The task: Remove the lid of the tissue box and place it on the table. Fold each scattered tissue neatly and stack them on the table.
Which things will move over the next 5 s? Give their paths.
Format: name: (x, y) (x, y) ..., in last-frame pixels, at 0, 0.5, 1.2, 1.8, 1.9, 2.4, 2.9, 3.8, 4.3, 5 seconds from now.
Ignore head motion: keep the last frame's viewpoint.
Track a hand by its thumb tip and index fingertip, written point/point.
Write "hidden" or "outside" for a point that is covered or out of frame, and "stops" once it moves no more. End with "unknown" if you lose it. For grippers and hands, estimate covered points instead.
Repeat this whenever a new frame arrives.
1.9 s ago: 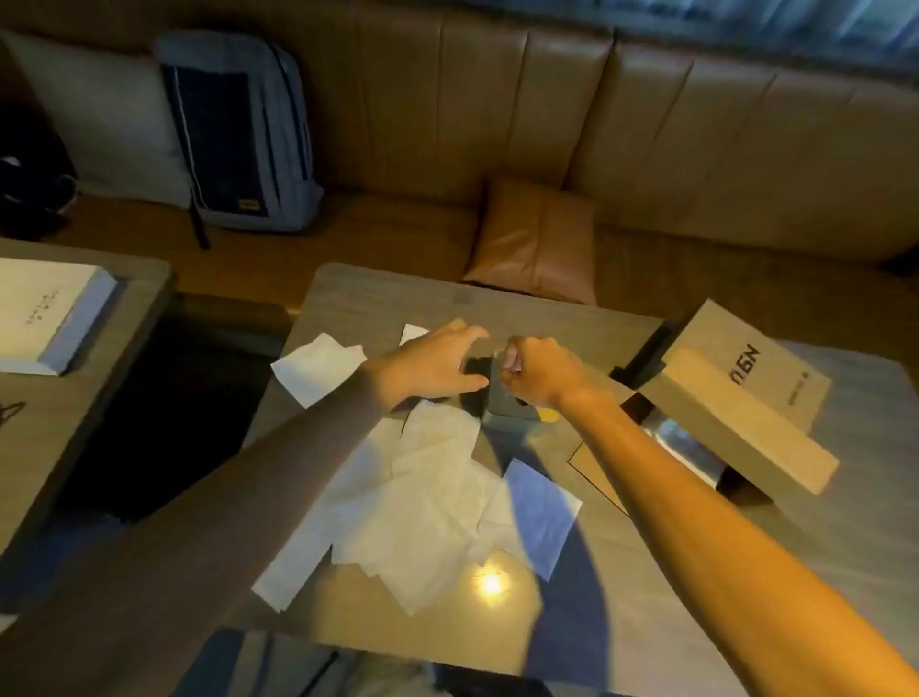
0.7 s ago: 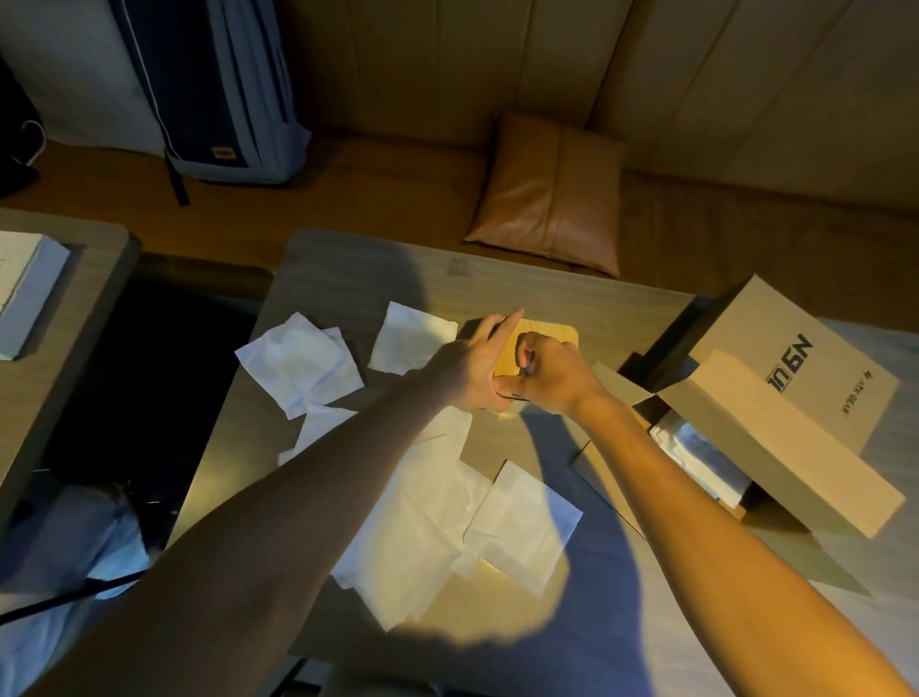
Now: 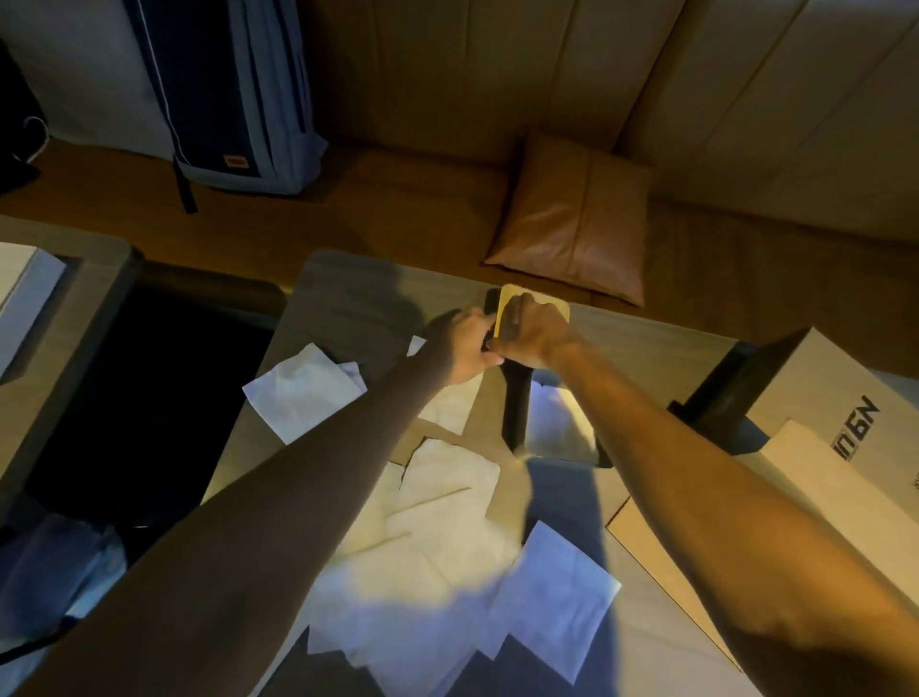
wooden tissue box lid with oval hole: (531, 316) (481, 305) (473, 311) stops
white tissue: (445, 389) (445, 389) (427, 394) (411, 429) (413, 431) (393, 469) (388, 541) (531, 696) outside outside
left hand: (501, 359)/(499, 328) (448, 341)/(444, 323) (421, 364)/(428, 340) (412, 417)/(414, 391) (414, 416)/(416, 399) (403, 388)/(394, 380) (391, 440)/(386, 408) (557, 584)/(542, 556) (572, 634)/(563, 618) (567, 682)/(589, 622)
right hand: (492, 346)/(516, 317) (446, 323)/(457, 313) (455, 375)/(459, 357) (443, 392)/(466, 377) (444, 388)/(472, 368) (433, 411)/(464, 373) (438, 454)/(441, 447) (606, 608)/(594, 598) (628, 665)/(624, 657) (580, 650)/(581, 610)

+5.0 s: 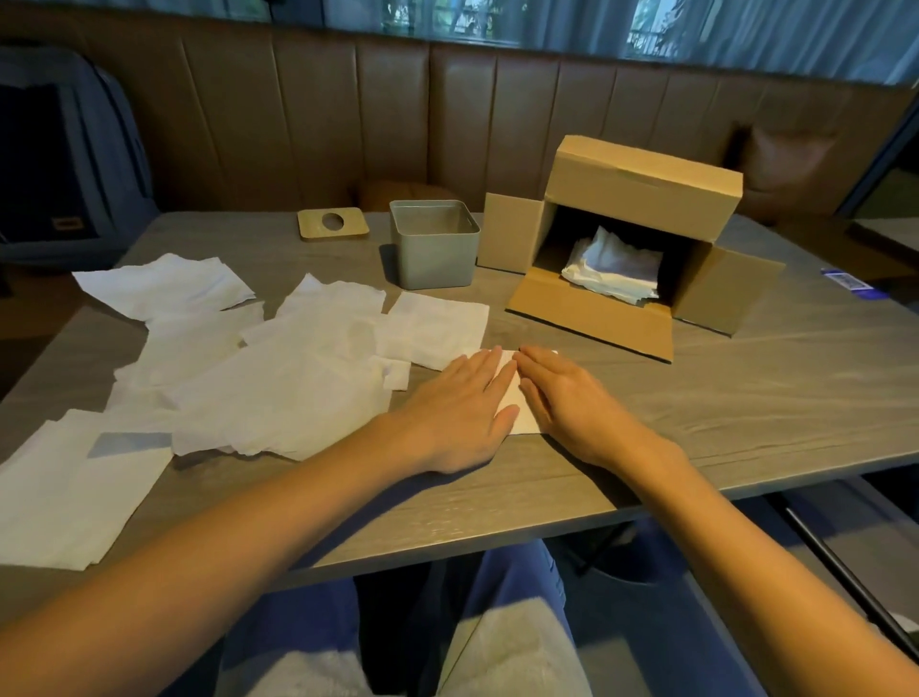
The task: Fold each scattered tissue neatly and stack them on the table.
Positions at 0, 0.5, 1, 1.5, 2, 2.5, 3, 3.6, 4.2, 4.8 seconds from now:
white tissue: (435, 329) (435, 329) (438, 311) (507, 317) (526, 364) (539, 383) (537, 400) (536, 404) (528, 435) (528, 435)
white tissue: (294, 388) (294, 388) (294, 388) (294, 388) (294, 388) (294, 388) (294, 388) (294, 388) (311, 407) (356, 364)
left hand: (520, 404)/(516, 353) (515, 396)/(491, 341) (430, 295)/(423, 271) (490, 298)/(484, 293) (492, 330)/(493, 316) (500, 336)/(498, 330) (511, 356)/(497, 323) (515, 406)/(506, 352) (317, 364)/(318, 333) (335, 332)/(328, 298)
right hand: (521, 380)/(509, 359) (512, 339)/(511, 337) (455, 292)/(459, 295) (539, 274)/(546, 252) (563, 326)/(569, 296) (573, 330)/(575, 307) (569, 366)/(572, 352) (564, 384)/(562, 367) (335, 368)/(353, 348) (380, 289)/(368, 290)

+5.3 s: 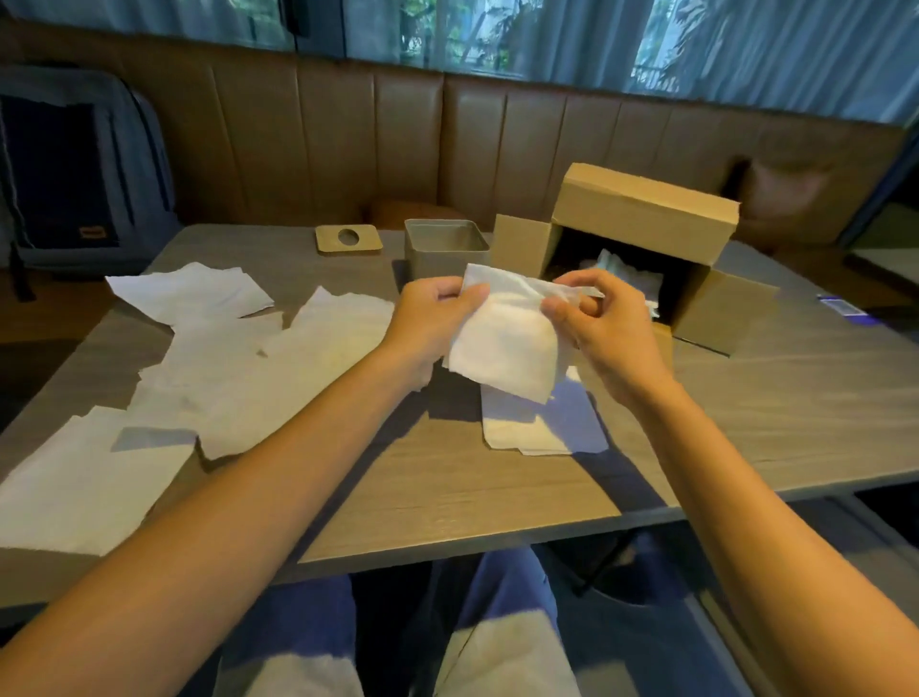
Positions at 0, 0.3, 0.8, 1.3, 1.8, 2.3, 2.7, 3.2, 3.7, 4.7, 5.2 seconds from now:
white tissue: (510, 333) (553, 386) (542, 412) (555, 395) (544, 379) (537, 372) (524, 371) (527, 370) (537, 362) (497, 338) (451, 352)
left hand: (484, 280)/(488, 283) (524, 343)/(514, 321) (510, 369)/(502, 353) (519, 346)/(523, 350) (521, 327)/(522, 318) (513, 305)/(521, 316) (505, 291)/(507, 319) (512, 280)/(523, 300) (523, 289)/(527, 299) (492, 268)/(501, 273) (430, 279)/(433, 290)
right hand: (548, 293)/(558, 279) (593, 334)/(593, 320) (567, 358)/(569, 345) (591, 324)/(581, 320) (573, 302)/(564, 323) (554, 311)/(544, 318) (565, 297)/(551, 312) (545, 314)/(531, 320) (549, 299)/(536, 310) (517, 278)/(507, 287) (501, 304)/(504, 320)

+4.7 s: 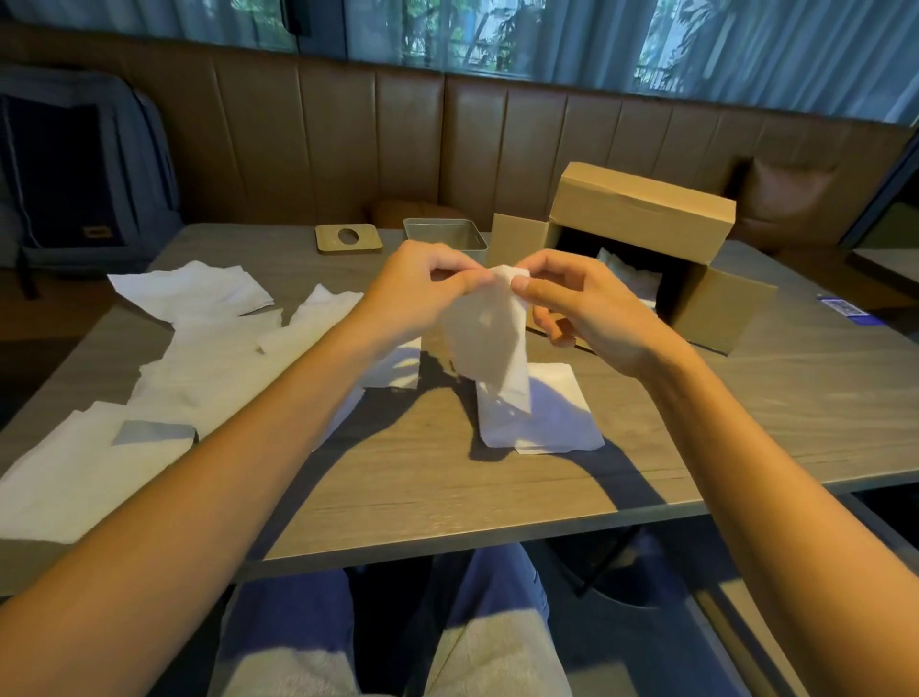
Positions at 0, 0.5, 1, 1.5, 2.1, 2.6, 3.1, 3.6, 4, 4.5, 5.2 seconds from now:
white tissue: (491, 335) (442, 349) (448, 356) (474, 339) (453, 338) (449, 342) (471, 321) (453, 310) (468, 314) (529, 373) (534, 406)
left hand: (489, 267)/(497, 271) (427, 277)/(430, 288) (458, 332)/(453, 281) (477, 321)/(463, 325) (446, 308)/(435, 316) (434, 315)/(424, 326) (472, 280)/(465, 300) (479, 254)/(479, 266) (478, 250)/(478, 234) (492, 323)/(501, 316) (499, 364)/(496, 358)
right hand: (513, 277)/(503, 285) (497, 302)/(501, 318) (513, 294)/(506, 309) (537, 284)/(534, 273) (533, 291)/(525, 287) (524, 285)/(517, 301) (540, 266)/(529, 278) (488, 279)/(492, 274) (503, 271)/(491, 273) (531, 325)/(525, 323) (534, 362)/(529, 356)

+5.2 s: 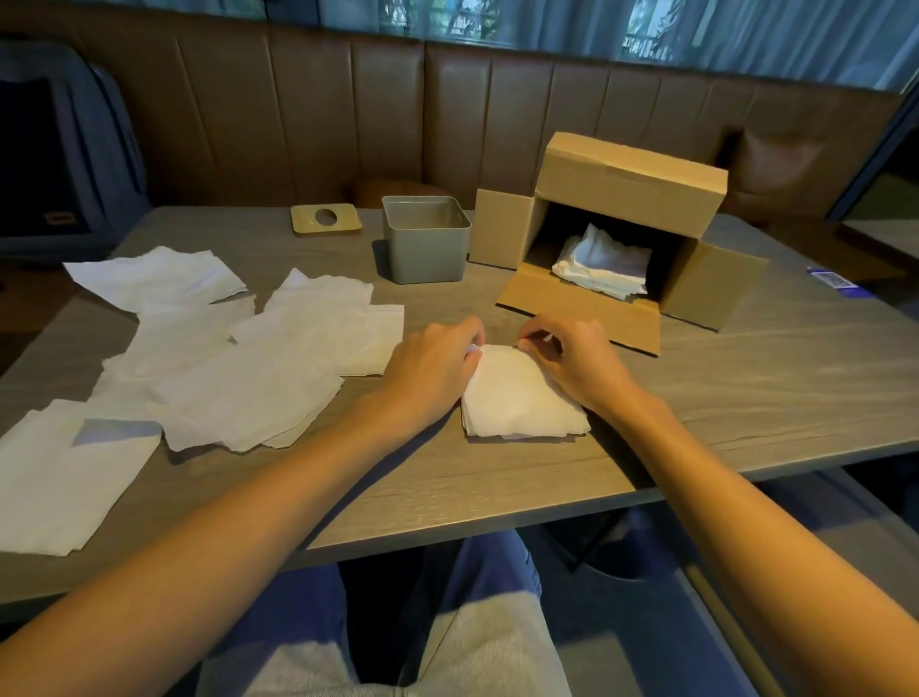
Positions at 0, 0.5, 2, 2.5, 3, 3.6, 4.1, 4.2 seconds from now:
white tissue: (520, 391) (519, 390) (467, 386) stops
white tissue: (247, 385) (247, 385) (185, 397) (241, 361) (312, 321) (313, 298) (305, 306) (305, 313)
left hand: (485, 347)/(482, 342) (502, 348)/(502, 339) (268, 354)/(255, 328) (329, 305)/(330, 291) (388, 375)/(384, 277) (362, 295)/(377, 271) (330, 273)/(336, 274) (326, 280)/(330, 275)
right hand: (521, 345)/(516, 338) (519, 326)/(524, 332) (317, 342)/(314, 344) (370, 301)/(378, 302) (420, 297)/(431, 267) (437, 289)/(422, 264) (390, 264)/(388, 286) (389, 264)/(385, 282)

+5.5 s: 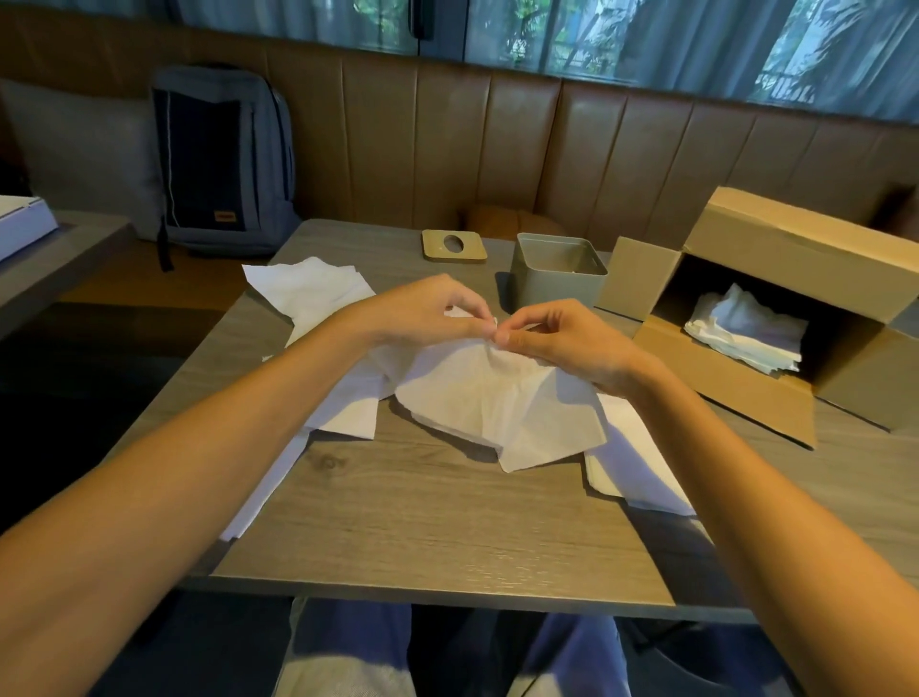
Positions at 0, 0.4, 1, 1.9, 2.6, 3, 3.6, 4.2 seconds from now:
white tissue: (495, 395) (485, 380) (481, 404) (472, 406) (440, 406) (439, 413) (632, 416) (646, 452)
left hand: (501, 326)/(501, 330) (458, 312)/(467, 317) (437, 372)/(453, 354) (469, 416)/(470, 376) (414, 381)/(416, 346) (425, 396)/(418, 369) (597, 387)/(606, 356) (629, 428)/(646, 394)
right hand: (497, 332)/(489, 337) (533, 333)/(525, 345) (541, 366)/(529, 363) (503, 323)/(498, 318) (456, 349)/(461, 343) (456, 368)/(460, 366) (655, 367)/(653, 365) (670, 410)/(673, 397)

